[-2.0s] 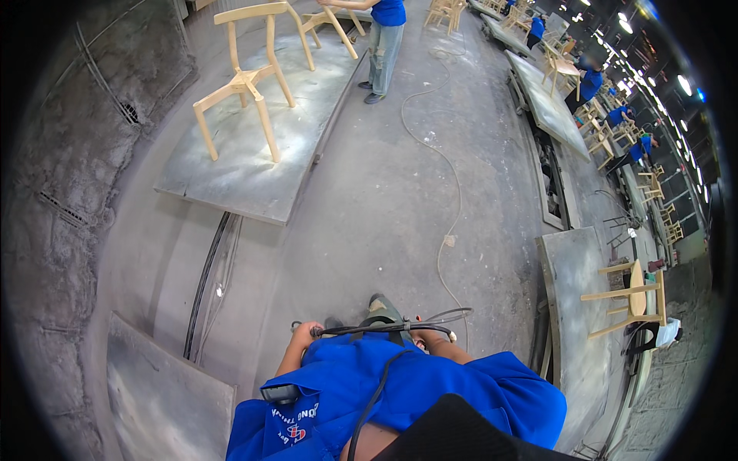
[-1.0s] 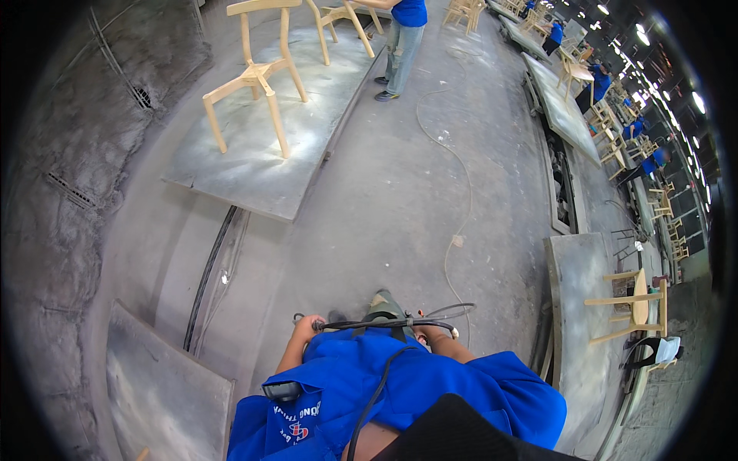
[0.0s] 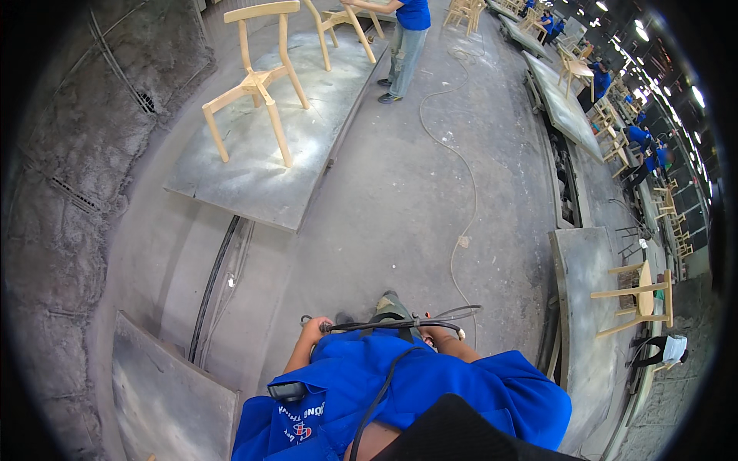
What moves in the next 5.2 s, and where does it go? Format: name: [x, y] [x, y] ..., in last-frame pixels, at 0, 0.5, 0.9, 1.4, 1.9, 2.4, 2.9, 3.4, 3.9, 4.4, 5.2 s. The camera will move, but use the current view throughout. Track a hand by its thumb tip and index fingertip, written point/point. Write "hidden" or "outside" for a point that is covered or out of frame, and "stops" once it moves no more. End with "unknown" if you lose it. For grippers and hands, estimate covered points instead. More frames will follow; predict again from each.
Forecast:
gray spray gun with black hose: [427, 332] [430, 331] [431, 326] [432, 321] [434, 320] [435, 318] [438, 313] [439, 309] [440, 302] [442, 300] [444, 292]
left hand: [331, 335]/[331, 326] [334, 333]/[333, 323] [335, 327]/[335, 318] [338, 322]/[338, 313] [339, 318]/[340, 309] [339, 314]/[341, 308] [342, 312]/[342, 304] [342, 310]/[342, 303] [345, 300]/[344, 294] [346, 294]/[347, 288] [349, 290]/[348, 282]
right hand: [416, 332]/[417, 336] [418, 333]/[420, 337] [421, 327]/[423, 332] [421, 324]/[424, 327] [423, 322]/[424, 326] [426, 320]/[427, 323] [427, 316]/[430, 319] [427, 310]/[431, 315] [430, 305]/[429, 308] [432, 301]/[430, 304] [432, 292]/[435, 298]

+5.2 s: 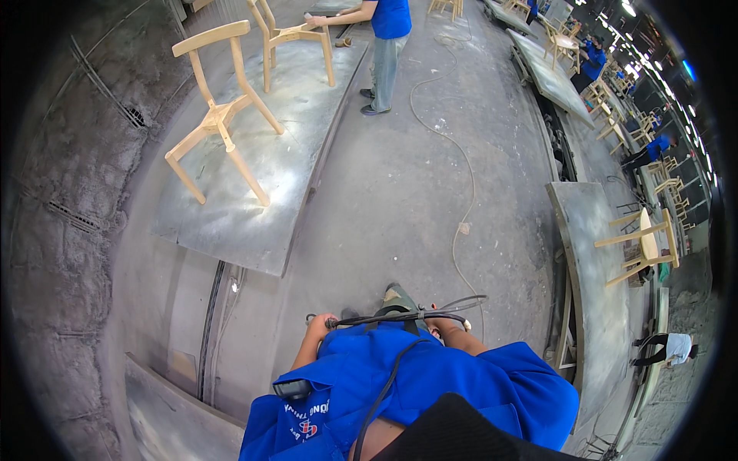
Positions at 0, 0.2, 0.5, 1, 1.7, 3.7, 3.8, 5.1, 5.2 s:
gray spray gun with black hose: [435, 325] [435, 323] [436, 320] [436, 314] [438, 308] [443, 296] [442, 292] [444, 281] [444, 280]
left hand: [337, 330]/[336, 322] [338, 327]/[337, 319] [338, 325]/[338, 318] [339, 321]/[338, 313] [340, 314]/[341, 306] [346, 299]/[346, 291] [346, 295]/[346, 286] [350, 285]/[349, 276] [351, 284]/[350, 275]
right hand: [423, 323]/[426, 329] [424, 321]/[426, 327] [425, 320]/[426, 322] [428, 315]/[428, 316] [426, 310]/[428, 314] [431, 301]/[433, 305] [431, 298]/[432, 302] [434, 281]/[436, 289] [434, 280]/[435, 288]

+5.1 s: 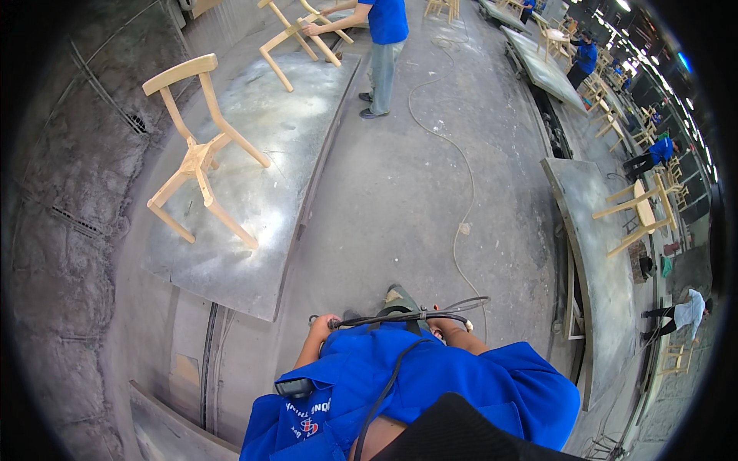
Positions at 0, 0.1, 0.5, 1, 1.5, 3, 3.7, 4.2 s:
light wooden chair frame: [197, 159] [197, 159] [197, 159] [197, 159] [197, 159] [205, 166] [222, 134] [242, 134]
gray spray gun with black hose: [436, 325] [436, 324] [437, 321] [436, 304] [437, 253] [311, 134] [318, 104] [315, 107]
left hand: [340, 332]/[339, 322] [341, 332]/[340, 321] [338, 325]/[340, 316] [342, 319]/[341, 309] [351, 287]/[349, 283] [238, 197]/[233, 207] [224, 190]/[210, 200] [279, 169]/[259, 175]
right hand: [426, 322]/[428, 329] [426, 321]/[428, 328] [429, 322]/[429, 326] [429, 308]/[432, 312] [427, 253]/[431, 256] [313, 140]/[310, 145] [317, 106]/[318, 113] [313, 104]/[316, 114]

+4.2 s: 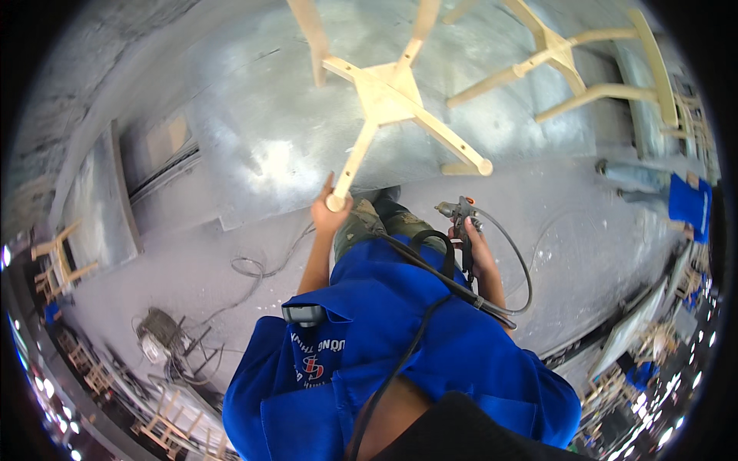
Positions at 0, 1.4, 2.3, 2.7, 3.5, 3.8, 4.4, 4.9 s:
light wooden chair frame: [386, 92] outside outside outside [327, 12] [325, 19] [322, 7] [362, 45]
gray spray gun with black hose: [464, 219] [411, 42] [423, 78] [401, 59] [437, 112] [370, 84] [410, 186] [479, 239]
left hand: [351, 197]/[330, 171] [304, 98]/[294, 102] [306, 97]/[297, 102] [310, 109]/[299, 114] [312, 123]/[300, 126] [307, 118]/[298, 123] [322, 145]/[308, 146] [338, 165]/[328, 164]
right hand: [467, 218]/[454, 221] [433, 36]/[399, 47] [452, 82]/[414, 85] [441, 53]/[391, 62] [465, 105]/[432, 111] [400, 73]/[364, 82] [428, 170]/[403, 183] [471, 240]/[468, 245]

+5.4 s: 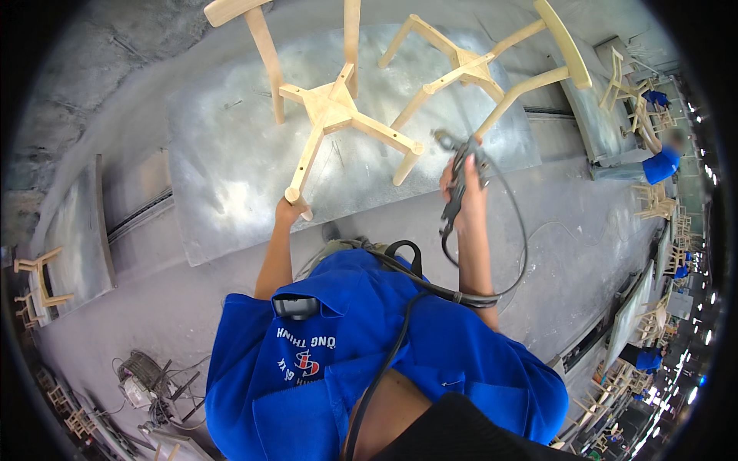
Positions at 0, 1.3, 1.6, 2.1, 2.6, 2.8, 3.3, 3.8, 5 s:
light wooden chair frame: [330, 106] [316, 104] [316, 104] [316, 104] [316, 104] [316, 104] [298, 110] [206, 175] [204, 185]
gray spray gun with black hose: [462, 164] [298, 64] [391, 15] outside [354, 173] [391, 261] [405, 233] [400, 168] [343, 132]
left hand: [309, 207]/[297, 198] [244, 206]/[255, 222] [228, 201]/[240, 215] [238, 217]/[247, 219] [243, 158]/[261, 169] [222, 52]/[246, 48] [203, 40]/[216, 36] [99, 248]/[103, 246] [66, 286]/[66, 271]
right hand: [472, 155]/[453, 160] [296, 60]/[296, 81] [408, 1]/[405, 22] outside [364, 160]/[348, 172] [412, 262]/[386, 258] [419, 234]/[397, 236] [420, 163]/[388, 172] [360, 111]/[334, 134]

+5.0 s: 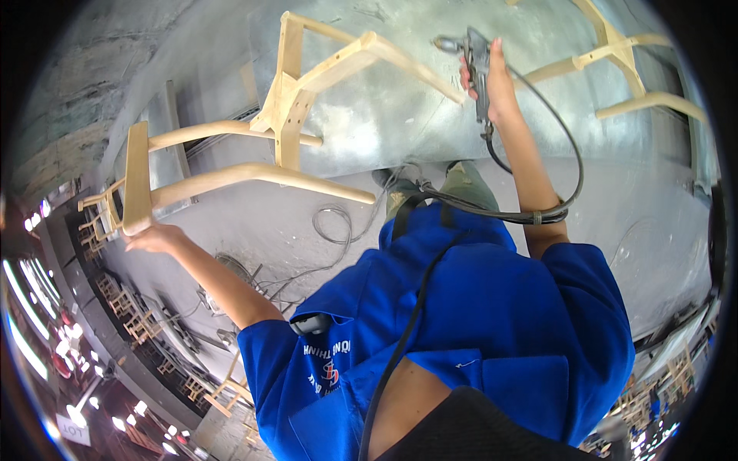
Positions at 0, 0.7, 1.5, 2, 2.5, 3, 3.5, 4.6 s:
light wooden chair frame: [288, 106] [267, 126] [259, 152] [261, 146] [241, 184] [230, 173] [232, 155] [198, 172]
gray spray gun with black hose: [476, 60] [497, 202] [353, 193] [383, 206] [313, 220] [334, 202] [288, 161] [295, 139]
left hand: [123, 239]/[124, 220] [114, 168]/[119, 151] [119, 181]/[118, 174] [120, 170]/[117, 170] [116, 176]/[116, 176] [110, 168]/[116, 177] [110, 168]/[105, 166] [110, 203]/[108, 194]
right hand: [501, 39]/[462, 59] [518, 197]/[491, 196] [359, 199]/[364, 190] [384, 236]/[391, 202] [322, 248]/[322, 207] [343, 229]/[343, 189] [289, 181]/[303, 155] [297, 117]/[291, 141]

